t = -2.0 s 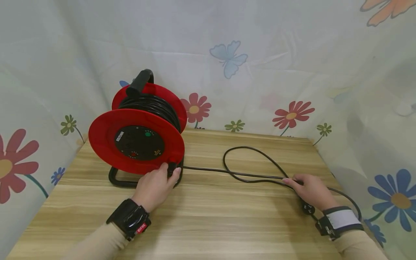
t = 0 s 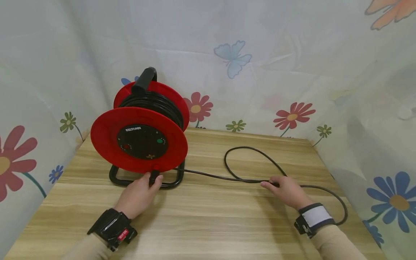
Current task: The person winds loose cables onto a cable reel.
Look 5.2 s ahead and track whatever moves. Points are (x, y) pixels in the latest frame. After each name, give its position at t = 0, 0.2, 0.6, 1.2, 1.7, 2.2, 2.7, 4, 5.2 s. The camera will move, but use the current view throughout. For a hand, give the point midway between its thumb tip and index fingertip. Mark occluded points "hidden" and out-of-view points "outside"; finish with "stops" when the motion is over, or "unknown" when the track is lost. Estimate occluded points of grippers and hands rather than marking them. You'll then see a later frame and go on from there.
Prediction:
black power cable with plug: (256, 181) (255, 181) (253, 183) (247, 183) (250, 182) (264, 175) (274, 178) (272, 183) (270, 181)
left hand: (163, 180) (161, 180) (160, 180) (152, 178) (150, 177) (151, 178) (152, 179) (151, 179) (132, 175)
right hand: (269, 185) (266, 186) (264, 188) (257, 187) (262, 186) (277, 179) (314, 184) (298, 182) (297, 182)

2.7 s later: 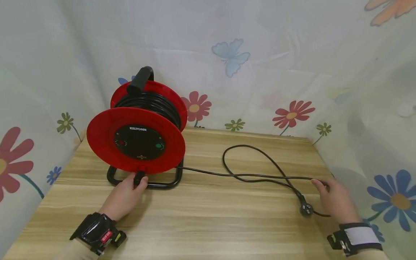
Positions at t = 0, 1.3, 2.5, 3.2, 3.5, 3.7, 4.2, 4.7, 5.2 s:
black power cable with plug: (273, 177) (271, 182) (270, 180) (268, 179) (267, 179) (265, 179) (262, 179) stops
left hand: (150, 179) (148, 180) (130, 175) (121, 170) (117, 167) (114, 165) (108, 160) (107, 158) (105, 154)
right hand: (314, 182) (298, 181) (296, 181) (291, 181) (287, 180) (285, 179) (279, 180) (276, 179) (273, 180)

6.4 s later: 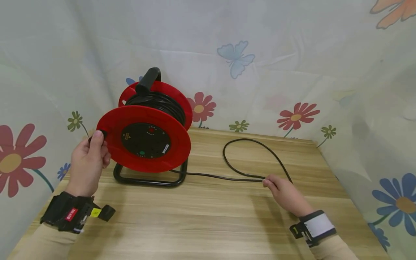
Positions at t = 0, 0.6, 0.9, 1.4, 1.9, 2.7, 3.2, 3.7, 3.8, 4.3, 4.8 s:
black power cable with plug: (255, 180) (252, 183) (250, 183) (247, 184) (245, 184) (240, 185) (237, 186) (231, 186) (231, 186) (246, 186) (263, 183)
left hand: (111, 139) (113, 136) (115, 134) (117, 132) (119, 130) (126, 123) (128, 124) (134, 121) stops
right hand: (265, 182) (261, 183) (258, 184) (256, 184) (253, 185) (248, 186) (243, 187) (238, 188) (238, 188) (258, 191) (280, 190)

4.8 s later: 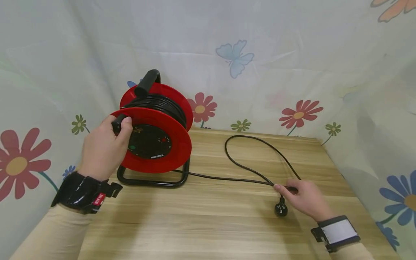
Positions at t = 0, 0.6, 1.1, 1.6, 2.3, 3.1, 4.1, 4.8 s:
black power cable with plug: (265, 183) (271, 180) (276, 181) (276, 181) (274, 182) (273, 183) (271, 184) (268, 184)
left hand: (132, 125) (131, 125) (132, 124) (139, 123) (142, 124) (146, 125) (155, 128) (161, 130)
right hand: (282, 189) (296, 188) (292, 186) (287, 184) (286, 186) (282, 186) (279, 187) (276, 188)

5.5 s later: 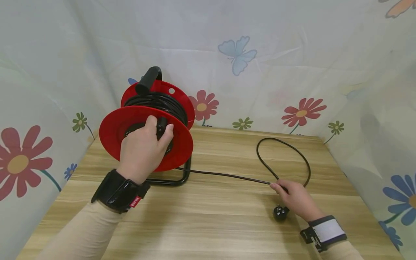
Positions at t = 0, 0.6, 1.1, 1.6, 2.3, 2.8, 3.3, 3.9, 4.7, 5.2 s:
black power cable with plug: (266, 183) (265, 184) (262, 183) (258, 182) (253, 179) (248, 179) (243, 180) (238, 179) (255, 176) (280, 178)
left hand: (169, 132) (171, 133) (175, 135) (180, 139) (185, 143) (187, 146) (189, 151) (190, 155) (191, 156) (191, 159)
right hand: (272, 186) (271, 186) (268, 186) (266, 186) (260, 183) (255, 183) (251, 183) (246, 183) (267, 182) (294, 183)

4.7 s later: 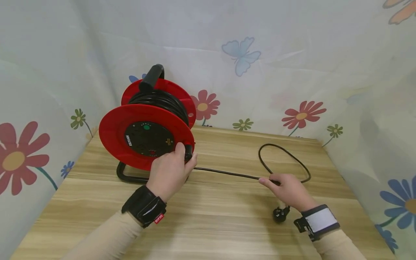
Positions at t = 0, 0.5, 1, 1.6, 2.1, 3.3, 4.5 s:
black power cable with plug: (256, 178) (281, 179) (283, 179) (278, 178) (272, 179) (257, 182) (248, 182)
left hand: (193, 157) (193, 159) (192, 163) (186, 168) (182, 172) (171, 177) (161, 178)
right hand: (268, 184) (294, 185) (296, 184) (287, 183) (279, 183) (264, 186) (255, 185)

